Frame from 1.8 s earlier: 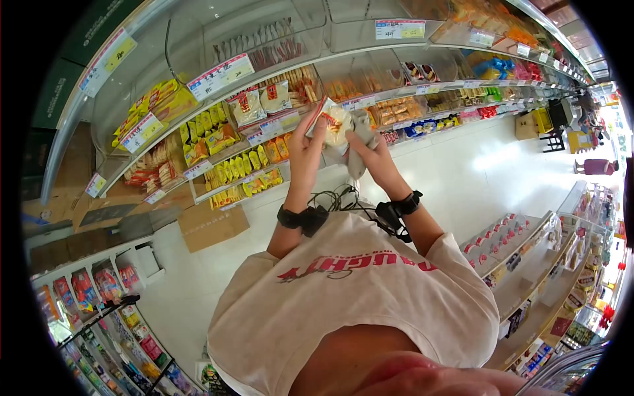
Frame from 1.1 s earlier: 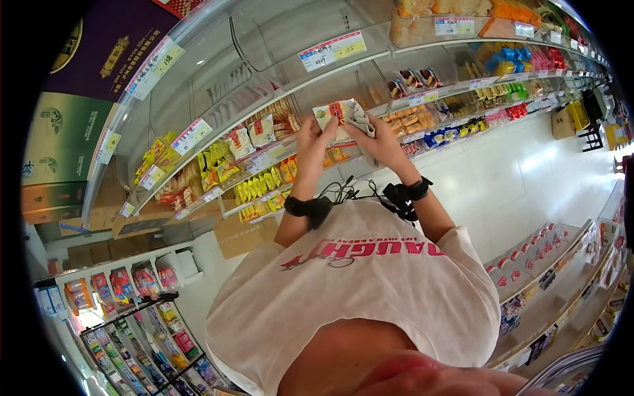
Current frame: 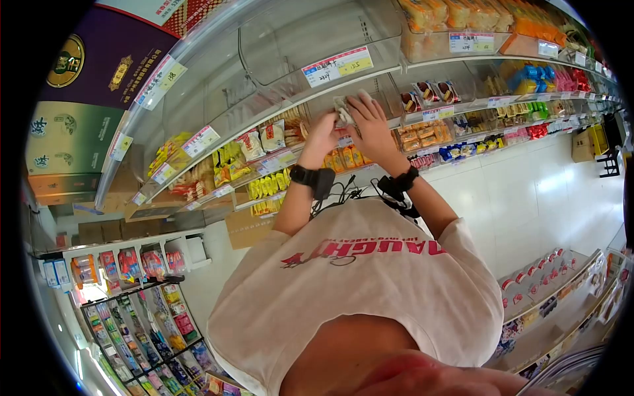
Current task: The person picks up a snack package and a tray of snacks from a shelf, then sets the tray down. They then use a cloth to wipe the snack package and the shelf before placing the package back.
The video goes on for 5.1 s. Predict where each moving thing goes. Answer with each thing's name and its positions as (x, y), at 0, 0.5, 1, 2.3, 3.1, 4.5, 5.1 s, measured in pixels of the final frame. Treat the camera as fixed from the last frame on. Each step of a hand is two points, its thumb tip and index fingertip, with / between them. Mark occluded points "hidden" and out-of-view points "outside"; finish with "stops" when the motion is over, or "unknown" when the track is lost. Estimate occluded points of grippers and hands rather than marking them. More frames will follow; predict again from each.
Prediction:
grey cloth: (347, 111) hidden hidden (265, 141) (308, 132) (269, 186) (273, 188)
white and red rice cracker packet: (272, 136) (272, 136) (272, 136) (270, 140) (273, 132) (270, 209) (259, 192)
left hand: (341, 111)/(346, 107) (341, 89)/(347, 97) (345, 127)/(345, 126) (287, 151)/(276, 138) (272, 143)/(270, 135) (260, 213)/(261, 195) (252, 202)/(235, 189)
right hand: (352, 122)/(350, 102) (345, 112)/(347, 101) (344, 118)/(348, 108) (267, 146)/(271, 137) (311, 133)/(310, 130) (262, 191)/(264, 190) (266, 195)/(269, 188)

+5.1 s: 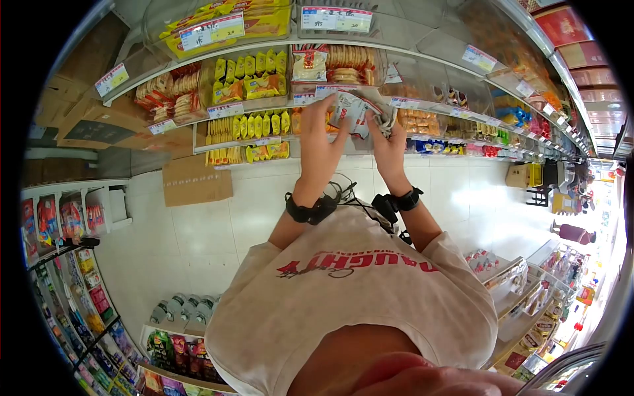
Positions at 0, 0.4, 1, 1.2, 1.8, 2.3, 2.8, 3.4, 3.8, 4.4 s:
grey cloth: (378, 115) (381, 92) (425, 116) (418, 123) (430, 132) (434, 136) (443, 145) (446, 130) (456, 137) (445, 136)
white and red rice cracker packet: (350, 114) (376, 107) (402, 127) (398, 118) (411, 114) (417, 114) (420, 119) (428, 128) (430, 141) (428, 126)
left hand: (349, 121)/(334, 97) (389, 110)/(381, 104) (412, 112)/(404, 110) (404, 105)/(398, 101) (410, 103)/(400, 94) (419, 114)/(409, 98) (417, 115)/(409, 100) (434, 141)/(419, 119) (427, 150)/(422, 137) (425, 138)/(421, 127)
right hand: (366, 120)/(366, 114) (381, 113)/(379, 91) (416, 118)/(410, 116) (413, 127)/(406, 126) (430, 127)/(422, 130) (427, 137)/(424, 133) (439, 141)/(439, 130) (439, 133)/(434, 126) (449, 132)/(444, 128) (439, 134)/(430, 129)

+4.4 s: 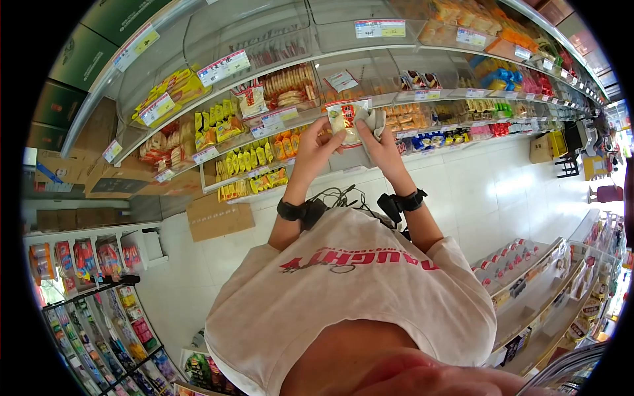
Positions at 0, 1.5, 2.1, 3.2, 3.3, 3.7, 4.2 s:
grey cloth: (373, 124) (311, 151) (320, 139) (390, 90) (389, 83) (372, 71) (359, 69)
white and red rice cracker packet: (348, 121) (301, 121) (295, 125) (360, 83) (359, 79) (346, 73) (340, 84)
left hand: (344, 134)/(342, 125) (277, 119)/(288, 114) (280, 139)/(284, 132) (368, 90)/(362, 83) (367, 88)/(360, 81) (362, 77)/(344, 70) (319, 90)/(317, 89)
right hand: (360, 124)/(357, 122) (318, 164)/(306, 143) (305, 129)/(306, 131) (377, 87)/(375, 89) (378, 85)/(377, 87) (364, 75)/(372, 78) (352, 69)/(360, 74)

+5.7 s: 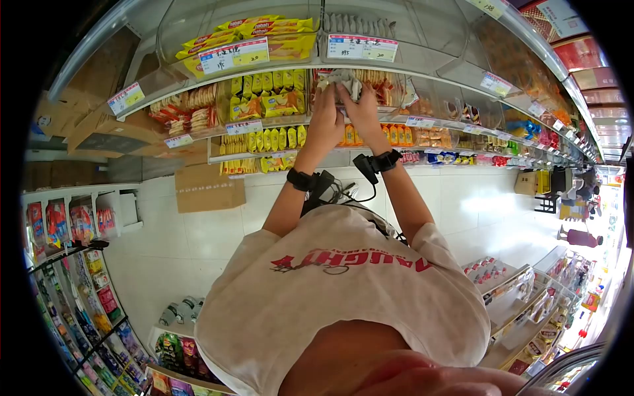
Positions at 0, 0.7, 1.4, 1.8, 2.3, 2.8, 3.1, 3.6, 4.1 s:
grey cloth: (345, 84) (415, 117) (433, 157) (425, 166) (369, 179) (343, 181) (320, 190) (343, 174) (360, 158)
white and red rice cracker packet: (328, 87) (363, 120) (407, 172) (389, 164) (342, 179) (320, 182) (305, 184) (316, 159) (340, 178)
left hand: (336, 110)/(333, 84) (370, 110)/(358, 114) (422, 158)/(417, 164) (400, 161)/(392, 166) (338, 175)/(336, 187) (298, 173)/(306, 183) (277, 176)/(290, 186) (308, 191)/(302, 168) (327, 190)/(333, 191)
right hand: (340, 88)/(346, 83) (414, 117)/(409, 107) (430, 160)/(422, 151) (426, 163)/(419, 152) (364, 180)/(360, 166) (336, 179)/(334, 163) (310, 194)/(310, 173) (324, 180)/(328, 156) (355, 151)/(343, 145)

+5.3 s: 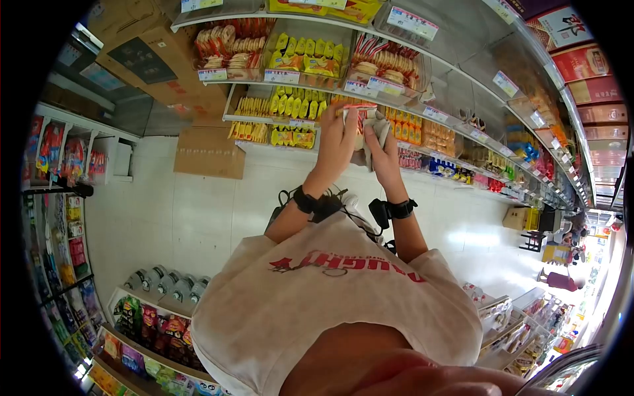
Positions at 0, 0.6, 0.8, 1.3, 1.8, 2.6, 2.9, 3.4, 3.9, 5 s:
grey cloth: (374, 138) (371, 128) (353, 138) (369, 133) (375, 147) (379, 142) (366, 147) (376, 141) (442, 172) (472, 156)
white and red rice cracker packet: (358, 122) (349, 114) (348, 123) (363, 119) (350, 119) (354, 115) (355, 113) (352, 122) (413, 144) (442, 158)
left hand: (354, 113)/(353, 110) (344, 114)/(334, 110) (343, 110)/(354, 120) (362, 109)/(368, 122) (339, 97)/(347, 105) (336, 99)/(343, 101) (337, 102)/(340, 101) (369, 118)/(369, 118) (437, 143)/(428, 132) (460, 158)/(456, 153)
right hand: (370, 129)/(366, 123) (360, 125)/(364, 111) (355, 143)/(356, 115) (362, 138)/(368, 122) (367, 140)/(368, 129) (376, 125)/(372, 123) (365, 128)/(360, 125) (380, 156)/(384, 135) (437, 161)/(431, 162) (473, 152)/(470, 149)

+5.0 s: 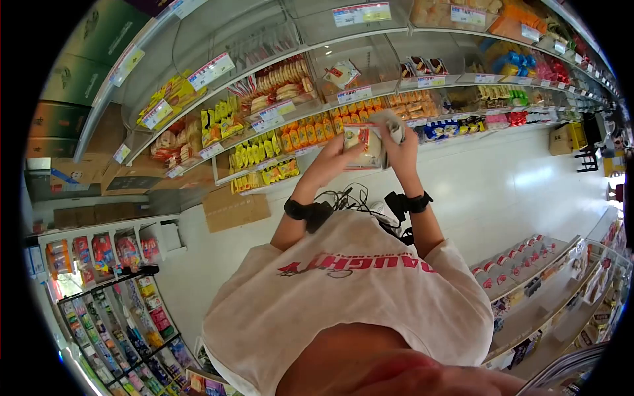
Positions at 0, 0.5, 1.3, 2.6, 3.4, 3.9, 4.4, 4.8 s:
grey cloth: (390, 127) (308, 132) (378, 78) (340, 97) (267, 149) (304, 150) (334, 138) (335, 149)
white and red rice cracker packet: (363, 147) (316, 107) (348, 74) (338, 78) stops
left hand: (362, 144)/(366, 136) (296, 104)/(314, 103) (343, 86)/(343, 72) (320, 95)/(320, 98) (239, 151)/(246, 150) (275, 140)/(281, 138) (327, 150)/(322, 124) (325, 154)/(330, 136)
right hand: (384, 122)/(385, 118) (310, 142)/(305, 121) (369, 79)/(370, 78) (351, 88)/(347, 78) (288, 135)/(291, 136) (318, 136)/(313, 136) (343, 164)/(340, 154) (351, 150)/(348, 145)

